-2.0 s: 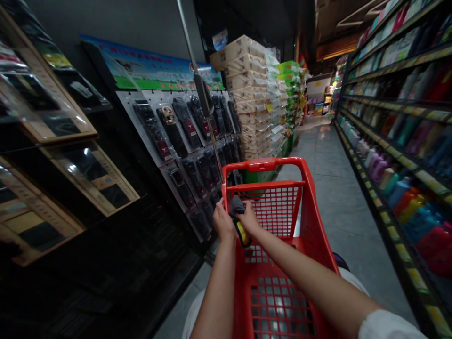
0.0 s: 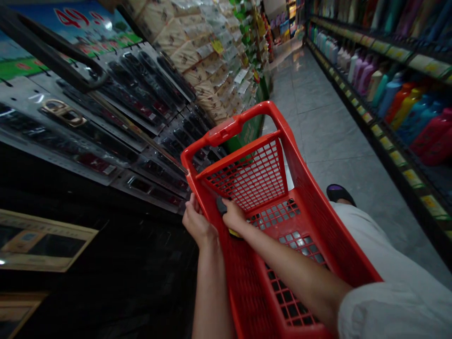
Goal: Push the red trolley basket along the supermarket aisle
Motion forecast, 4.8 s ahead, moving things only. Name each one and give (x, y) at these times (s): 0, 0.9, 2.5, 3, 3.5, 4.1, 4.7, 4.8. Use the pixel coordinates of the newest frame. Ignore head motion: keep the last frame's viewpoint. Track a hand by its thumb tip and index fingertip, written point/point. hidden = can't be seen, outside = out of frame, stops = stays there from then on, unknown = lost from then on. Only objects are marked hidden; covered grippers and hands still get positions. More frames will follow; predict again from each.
red trolley basket: (267, 221) (267, 225) (268, 232) (269, 231) (266, 229) (263, 223) stops
gray and yellow cleaning cloth: (226, 213) (219, 210) (239, 227) (230, 220) (218, 167) (207, 173) (266, 154) (252, 162)
left hand: (187, 203)/(193, 192) (183, 203)/(193, 192) (191, 195)/(199, 187) (197, 194)/(199, 188) (197, 198)/(197, 190) (204, 201)/(196, 191) stops
right hand: (223, 213)/(216, 197) (224, 220)/(211, 207) (233, 226)/(227, 221) (225, 222)/(212, 207) (231, 175)/(217, 161) (213, 179)/(203, 178) (263, 160)/(266, 148) (252, 169)/(253, 154)

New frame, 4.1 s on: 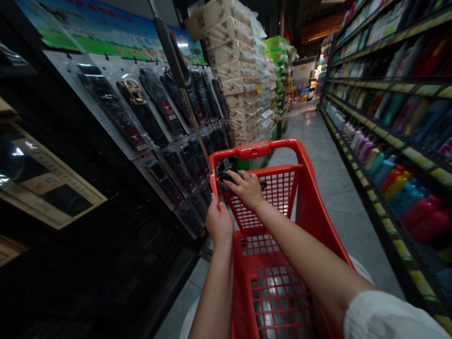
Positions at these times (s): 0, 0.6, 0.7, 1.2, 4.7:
gray and yellow cleaning cloth: (230, 179) (285, 180) (270, 183) (282, 183) (279, 197)
right hand: (234, 186)/(224, 182) (281, 185)/(286, 175) (268, 190)/(272, 177) (281, 188)/(288, 174) (281, 203)/(285, 188)

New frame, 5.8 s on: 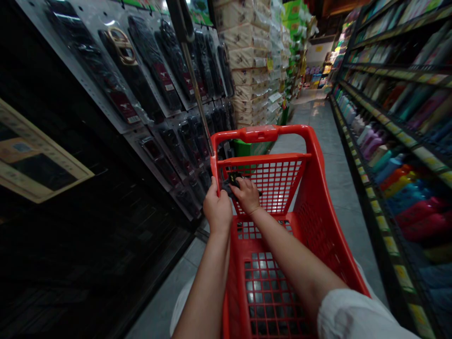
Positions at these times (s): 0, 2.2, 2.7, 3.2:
gray and yellow cleaning cloth: (236, 182) (251, 206) (280, 172) (247, 174)
right hand: (234, 189)/(229, 186) (254, 206)/(248, 203) (281, 177)/(282, 167) (249, 181)/(249, 169)

